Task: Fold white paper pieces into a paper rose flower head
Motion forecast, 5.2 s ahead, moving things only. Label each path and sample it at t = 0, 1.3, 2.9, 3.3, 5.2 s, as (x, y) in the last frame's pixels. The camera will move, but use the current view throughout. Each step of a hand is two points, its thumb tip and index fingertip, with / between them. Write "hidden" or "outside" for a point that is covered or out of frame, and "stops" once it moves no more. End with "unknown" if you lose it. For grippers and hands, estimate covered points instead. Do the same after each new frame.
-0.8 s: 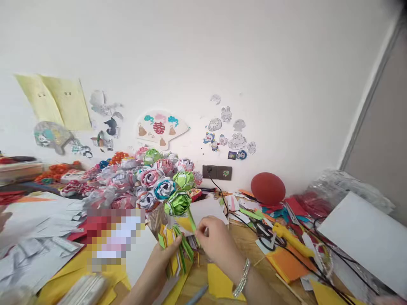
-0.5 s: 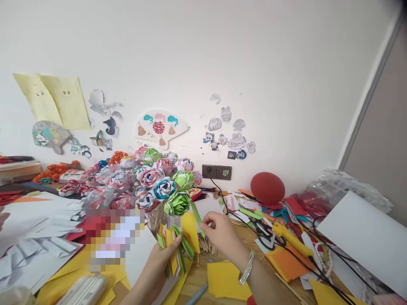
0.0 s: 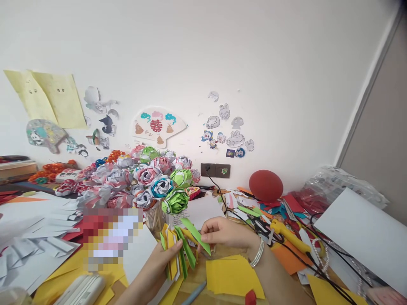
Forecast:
white sheet with handwriting: (203, 211) (203, 211) (203, 211) (203, 211) (220, 228)
small yellow paper square: hidden hidden (206, 218) (245, 239) (245, 239)
bunch of yellow and green folded strips: (176, 252) (174, 247) (183, 263) stops
green folded paper strips: (196, 236) (184, 245) hidden hidden hidden
left hand: (186, 238)/(188, 224) (185, 235)/(182, 231) unknown
right hand: (199, 241)/(205, 245) (190, 248)/(191, 252) (211, 232)/(208, 231) (216, 231)/(211, 223) (220, 267)/(214, 265)

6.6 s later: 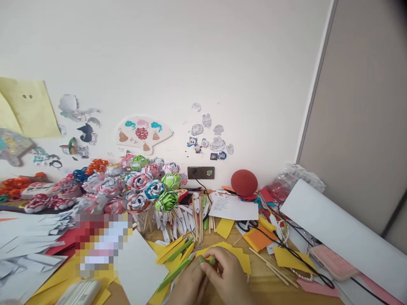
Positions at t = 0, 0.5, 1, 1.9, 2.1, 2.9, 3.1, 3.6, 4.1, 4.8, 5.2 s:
green folded paper strips: (206, 261) (207, 259) (206, 251) (212, 237) stops
yellow folded paper strip: hidden hidden hidden hidden hidden (196, 252) (205, 243) (215, 234) (214, 236) (215, 234) (211, 236)
stack of white folded paper strips: hidden hidden hidden hidden hidden hidden (187, 219) (210, 238) (211, 243) stops
light blue pen: hidden hidden hidden (172, 297) (170, 296) (161, 301) stops
left hand: (213, 270)/(221, 270) (206, 265)/(212, 259) (198, 256)/(197, 247) (172, 244)/(173, 249) (171, 232)/(171, 240) unknown
right hand: (205, 264)/(202, 259) (209, 263)/(201, 259) (218, 245)/(215, 252) (207, 270)/(191, 257) (197, 275)/(197, 278) (208, 257)/(203, 259) (215, 250)/(208, 246) (218, 239)/(217, 240) (217, 244)/(216, 245) (220, 242)/(217, 242) (216, 244)/(213, 245)

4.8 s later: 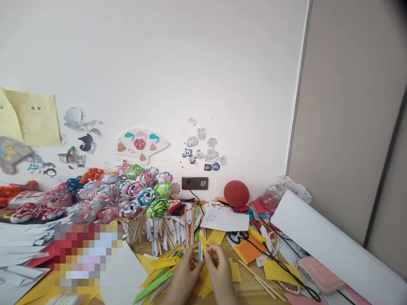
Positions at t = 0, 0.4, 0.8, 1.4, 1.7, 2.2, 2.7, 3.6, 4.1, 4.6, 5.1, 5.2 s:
yellow folded paper strip: (204, 245) (200, 247) (197, 246) (201, 249) (198, 252) (203, 254) (204, 256) (206, 253) (213, 247) (194, 237) (183, 231) (185, 229)
stack of white folded paper strips: (200, 252) (201, 253) (200, 249) (205, 244) (211, 247) (206, 256) (199, 260) (208, 249) (204, 258) (164, 246) stops
left hand: (205, 257)/(202, 246) (204, 262)/(204, 248) (201, 251)/(201, 252) (205, 254)/(201, 264) (203, 248)/(200, 258) (206, 253)/(206, 262) (203, 249)/(205, 263) (208, 256)/(208, 264) (206, 261)/(207, 272) (168, 229)/(172, 240) (166, 235)/(170, 243) (166, 236)/(168, 243)
right hand: (208, 253)/(206, 254) (205, 256)/(202, 257) (203, 255)/(198, 258) (205, 251)/(202, 250) (212, 246)/(209, 251) (207, 253)/(203, 257) (206, 256)/(205, 249) (207, 254)/(206, 250) (211, 250)/(211, 255) (193, 240)/(190, 242) (187, 233)/(180, 229) (187, 232)/(179, 228)

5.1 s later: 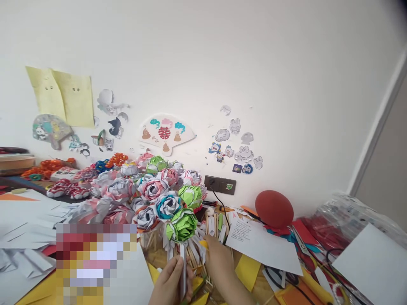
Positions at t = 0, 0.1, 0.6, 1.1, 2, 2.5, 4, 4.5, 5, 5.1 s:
yellow folded paper strip: (205, 244) (209, 244) (195, 264) (200, 258) (202, 256) (202, 255) (217, 241) (217, 242) (211, 243) (208, 243)
stack of white folded paper strips: (183, 268) (185, 269) (183, 271) (187, 272) (186, 272) (183, 269) (198, 274) (195, 264) (192, 256) (190, 256)
left hand: (188, 255)/(191, 263) (188, 256)/(189, 261) (190, 255)/(188, 260) (198, 264)/(194, 266) (194, 257)/(191, 276) (186, 252)/(189, 267) (199, 267)/(204, 287) unknown
right hand: (210, 249)/(202, 240) (211, 249)/(201, 240) (202, 269)/(194, 273) (201, 261)/(199, 267) (199, 267)/(200, 269) (201, 263)/(195, 252) (201, 248)/(201, 253) (202, 242)/(202, 249) (204, 230)/(202, 239) (202, 233)/(201, 243)

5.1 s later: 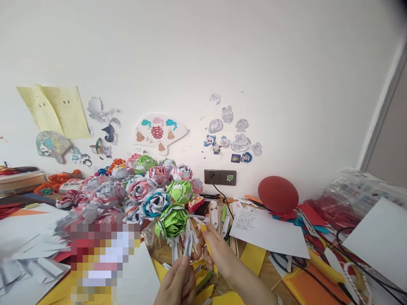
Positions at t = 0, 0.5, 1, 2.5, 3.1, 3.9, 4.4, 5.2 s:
yellow folded paper strip: (206, 237) (195, 255) (193, 262) hidden (198, 257) (202, 269) (192, 289) (195, 290)
stack of white folded paper strips: (188, 252) (186, 253) (186, 262) (187, 252) (188, 256) (199, 268) (188, 283) (190, 288)
left hand: (190, 255)/(192, 276) (194, 255)/(195, 275) (194, 256)/(197, 275) (197, 257)/(198, 267) (200, 260)/(198, 272) (207, 276)/(209, 286) (200, 275)/(200, 276) (199, 265)/(198, 265)
right hand: (199, 228)/(199, 238) (195, 257)/(192, 247) (193, 261)/(190, 260) unknown

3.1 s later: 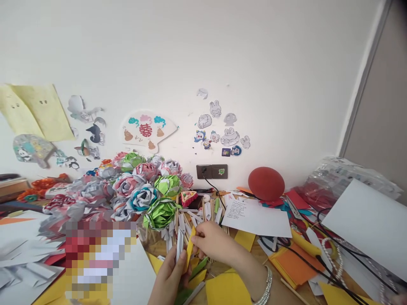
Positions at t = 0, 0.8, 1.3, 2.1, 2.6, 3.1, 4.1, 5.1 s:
yellow folded paper strip: (190, 247) (193, 256) (184, 275) (187, 276) (186, 276) hidden hidden hidden
stack of white folded paper strips: (180, 246) (190, 256) (180, 270) (183, 274) (181, 276) (175, 270) (169, 263) (167, 260)
small bunch of white folded paper strips: hidden hidden hidden hidden hidden hidden (201, 241) (187, 235)
left hand: (191, 248)/(190, 260) (197, 262)/(200, 271) (192, 262)/(191, 263) (190, 253)/(190, 253) (189, 255)/(191, 251) (186, 254)/(177, 268) (183, 251)/(181, 254) (178, 241)/(182, 255)
right hand: (193, 241)/(195, 248) (190, 252)/(187, 247) (184, 288)/(177, 235) outside/(171, 238) outside/(167, 242) (181, 303)/(175, 238) (207, 233)/(202, 234) (192, 236)/(193, 235)

